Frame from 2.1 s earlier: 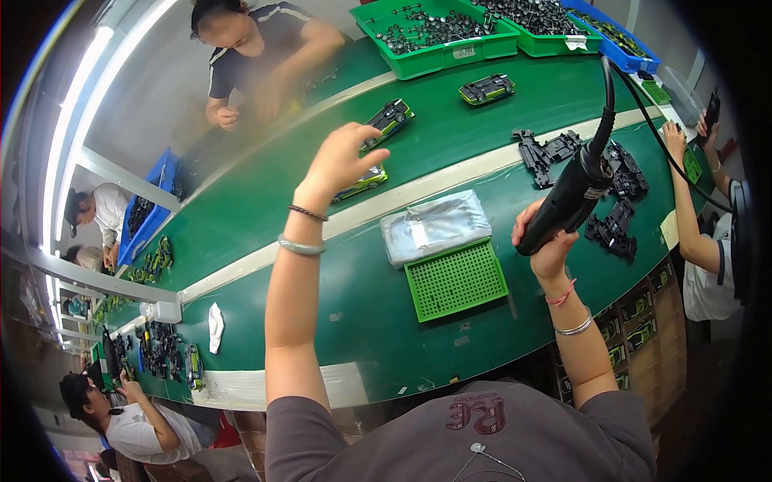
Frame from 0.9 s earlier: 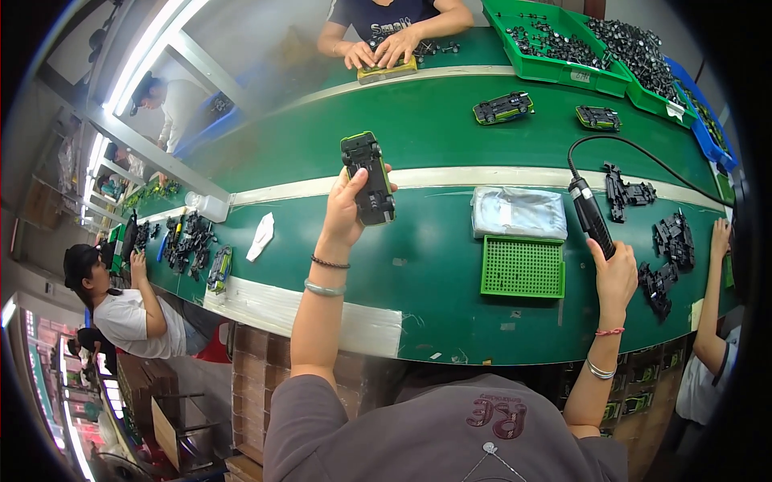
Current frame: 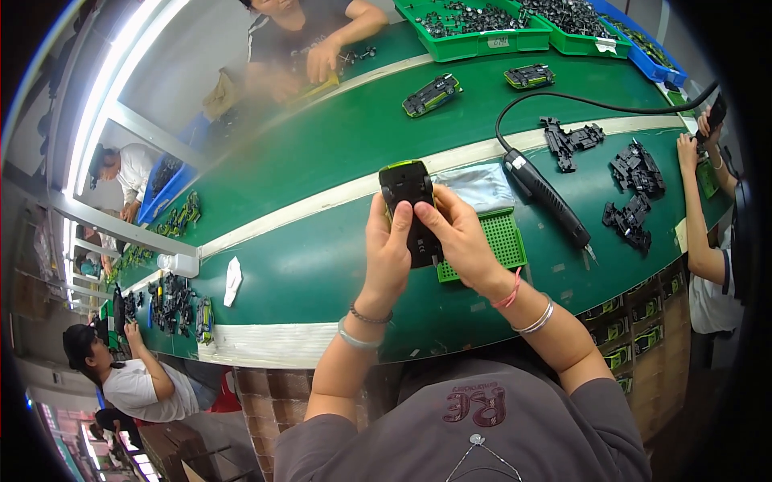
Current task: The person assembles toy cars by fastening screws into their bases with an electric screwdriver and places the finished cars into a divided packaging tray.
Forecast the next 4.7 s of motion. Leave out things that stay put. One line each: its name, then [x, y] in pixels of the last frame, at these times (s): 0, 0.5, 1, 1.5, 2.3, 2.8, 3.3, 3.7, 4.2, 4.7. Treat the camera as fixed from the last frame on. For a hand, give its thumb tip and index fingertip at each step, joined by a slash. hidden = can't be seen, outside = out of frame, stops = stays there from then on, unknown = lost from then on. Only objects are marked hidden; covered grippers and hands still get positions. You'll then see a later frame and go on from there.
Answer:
lime green and black toy car: [411, 213] [400, 204] [394, 217] [394, 210] [284, 319] [309, 165] [311, 174] [333, 161] [413, 128] [204, 266]
left hand: [403, 203]/[409, 183] [414, 221]/[398, 191] [364, 211]/[392, 193] [348, 211]/[385, 186] [286, 334]/[273, 314] [318, 167]/[321, 138] [319, 179]/[305, 162] [330, 172]/[325, 155] [406, 146]/[407, 126] [213, 282]/[200, 267]
right hand: [420, 208]/[411, 192] [422, 225]/[413, 195] [405, 242]/[407, 172] [433, 303]/[422, 218] [573, 244]/[570, 245] [528, 240]/[523, 241] [540, 213]/[536, 222] [632, 228]/[619, 235] [624, 228]/[612, 232] [605, 197]/[592, 204]

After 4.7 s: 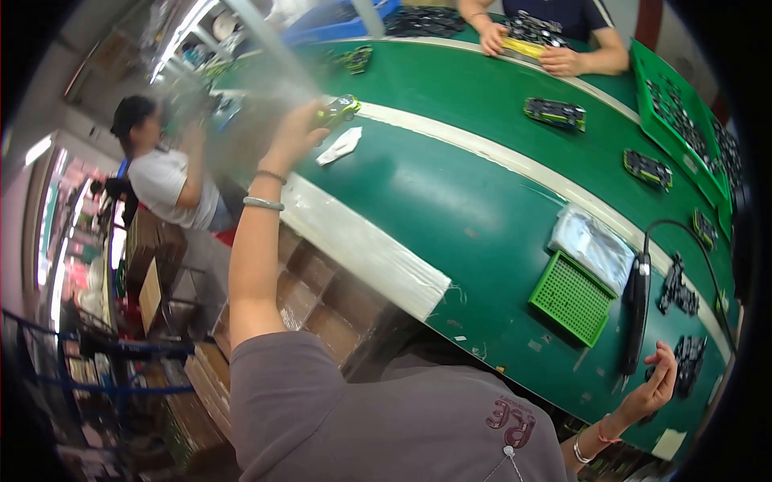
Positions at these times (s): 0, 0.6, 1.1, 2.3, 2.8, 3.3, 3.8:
black electric screwdriver: [637, 316] [637, 316] [637, 316] [636, 298] [638, 302] [642, 299] [675, 345]
lime green and black toy car: [337, 112] [258, 243] [278, 207] [316, 160] stops
lime green and black toy car: [648, 170] [648, 170] [648, 170] [664, 181] [647, 177] [599, 221] [603, 246]
left hand: [326, 132]/[325, 111] [260, 230]/[255, 235] [276, 206]/[264, 204] [646, 182]/[656, 159] [624, 182]/[639, 157] [566, 221]/[588, 194] [570, 248]/[594, 232]
right hand: [668, 359]/[657, 354] [673, 352]/[672, 341] [667, 358]/[665, 345] [621, 316]/[647, 307] [620, 316]/[646, 310] [625, 315]/[646, 314] [644, 340]/[660, 332]

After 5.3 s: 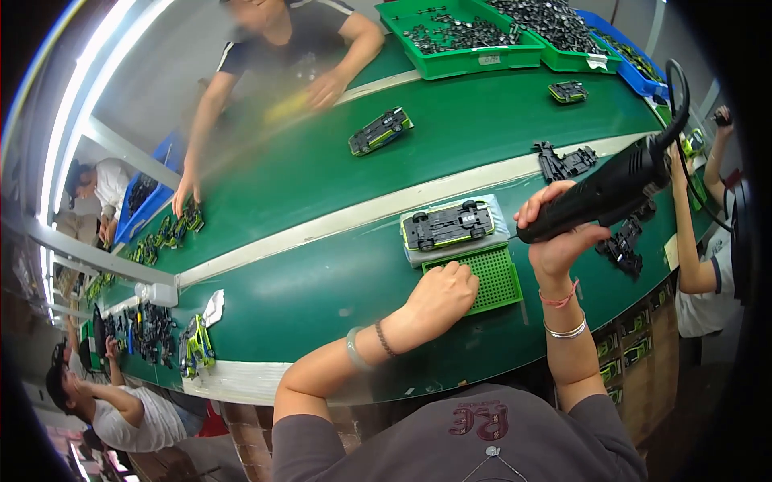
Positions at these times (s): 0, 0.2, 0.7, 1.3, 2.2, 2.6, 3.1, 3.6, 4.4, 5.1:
black electric screwdriver: [597, 193] [588, 183] [565, 178] [574, 193] [557, 201] [553, 212] [615, 197] [583, 152] [525, 140] [559, 154]
left hand: [460, 293]/[463, 289] [465, 272]/[465, 268] [444, 244]/[442, 241] [456, 265]/[455, 253] [458, 271]/[454, 257] [456, 270]/[455, 261] [446, 250]/[447, 214] [440, 245]/[449, 211] stops
right hand: [614, 242]/[546, 195] [598, 230]/[535, 189] [582, 224]/[522, 199] [597, 233]/[517, 213] [581, 249]/[498, 222] [569, 263]/[493, 226] [622, 261]/[549, 192] [608, 201]/[526, 165] [544, 172]/[486, 172] [586, 188]/[504, 168]

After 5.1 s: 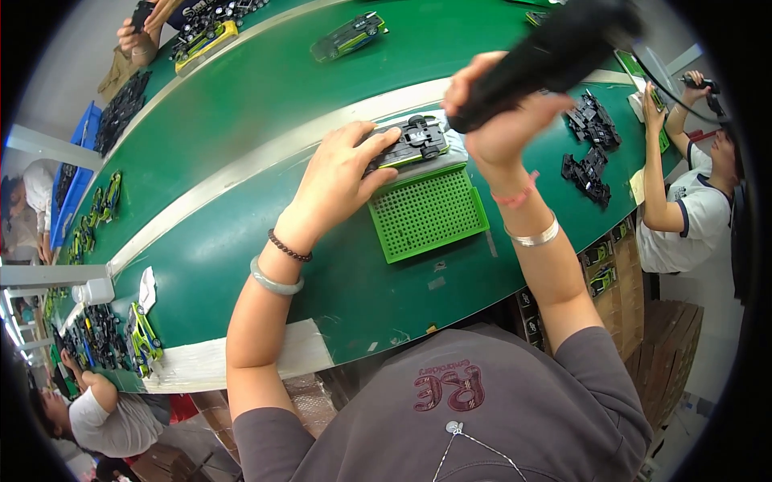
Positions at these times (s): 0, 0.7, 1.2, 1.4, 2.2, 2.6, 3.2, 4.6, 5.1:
black electric screwdriver: [543, 63] [583, 117] [618, 145] [610, 137] [597, 113] [397, 23] [319, 57] [558, 127] [566, 136]
lime green and black toy car: [404, 145] [397, 140] [397, 140] [397, 140] [397, 140] [383, 152] [407, 143] [245, 114] [390, 49]
left hand: [390, 170]/[395, 132] [402, 227]/[393, 225] [426, 185]/[423, 175] [431, 187]/[423, 173] [415, 172]/[398, 125] [357, 186]/[348, 131] [358, 191]/[347, 145] [254, 129]/[244, 107] [377, 72]/[364, 46]
right hand: [577, 105]/[468, 75] [622, 185]/[516, 114] [660, 208]/[572, 120] [649, 199]/[552, 119] [633, 177]/[512, 91] [451, 72]/[339, 89] [356, 108]/[319, 128] [573, 165]/[512, 133] [576, 174]/[518, 137]

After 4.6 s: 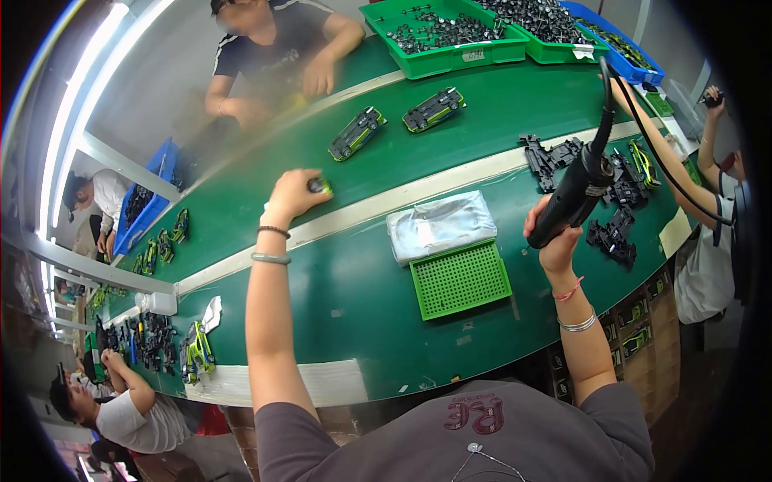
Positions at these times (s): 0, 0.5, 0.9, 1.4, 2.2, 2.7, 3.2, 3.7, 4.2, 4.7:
black electric screwdriver: [572, 199] [579, 206] [577, 197] [578, 189] [577, 174] [576, 190] [575, 200] [577, 201] [578, 196] [582, 194]
lime green and black toy car: [317, 186] [435, 134] [235, 231] [193, 349] [219, 419] [227, 418] [237, 417] [250, 414] stops
lime green and black toy car: [357, 133] [357, 133] [357, 133] [357, 133] [357, 133] [357, 133] [357, 133] [391, 119] [435, 213] [442, 221]
left hand: [324, 198]/[316, 178] [428, 154]/[416, 130] [234, 252]/[223, 230] [207, 362]/[184, 347] [220, 419]/[220, 424] [242, 415]/[241, 420] [245, 224]/[234, 217] [385, 136]/[377, 115] [417, 231]/[421, 201] [431, 245]/[435, 219]
right hand: [581, 233]/[535, 208] [585, 241]/[540, 211] [587, 235]/[543, 207] [591, 219]/[547, 195] [596, 198]/[550, 176] [592, 217]/[547, 193] [583, 237]/[540, 211] [586, 235]/[538, 213] [584, 236]/[535, 214] [597, 233]/[541, 209]

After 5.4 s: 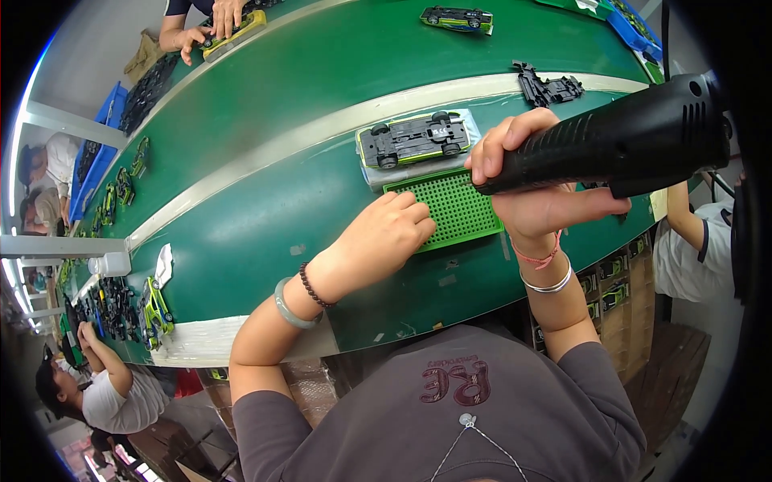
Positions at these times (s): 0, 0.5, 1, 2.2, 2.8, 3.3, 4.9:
black electric screwdriver: [603, 142] [601, 142] [604, 168] [597, 142] [542, 49] [489, 44] [460, 101]
lime green and black toy car: [414, 141] [414, 141] [414, 141] [414, 141] [417, 140] [415, 142] [397, 145]
left hand: [414, 238]/[414, 237] [411, 241]/[420, 236] [431, 208]/[422, 201] [435, 199]/[426, 178] [387, 171]/[388, 133] stops
right hand: [635, 217]/[514, 140] [638, 212]/[538, 132] [640, 233]/[542, 154] [614, 224]/[485, 134] [567, 99]/[476, 72] [517, 57]/[453, 81] [475, 170]/[405, 149]

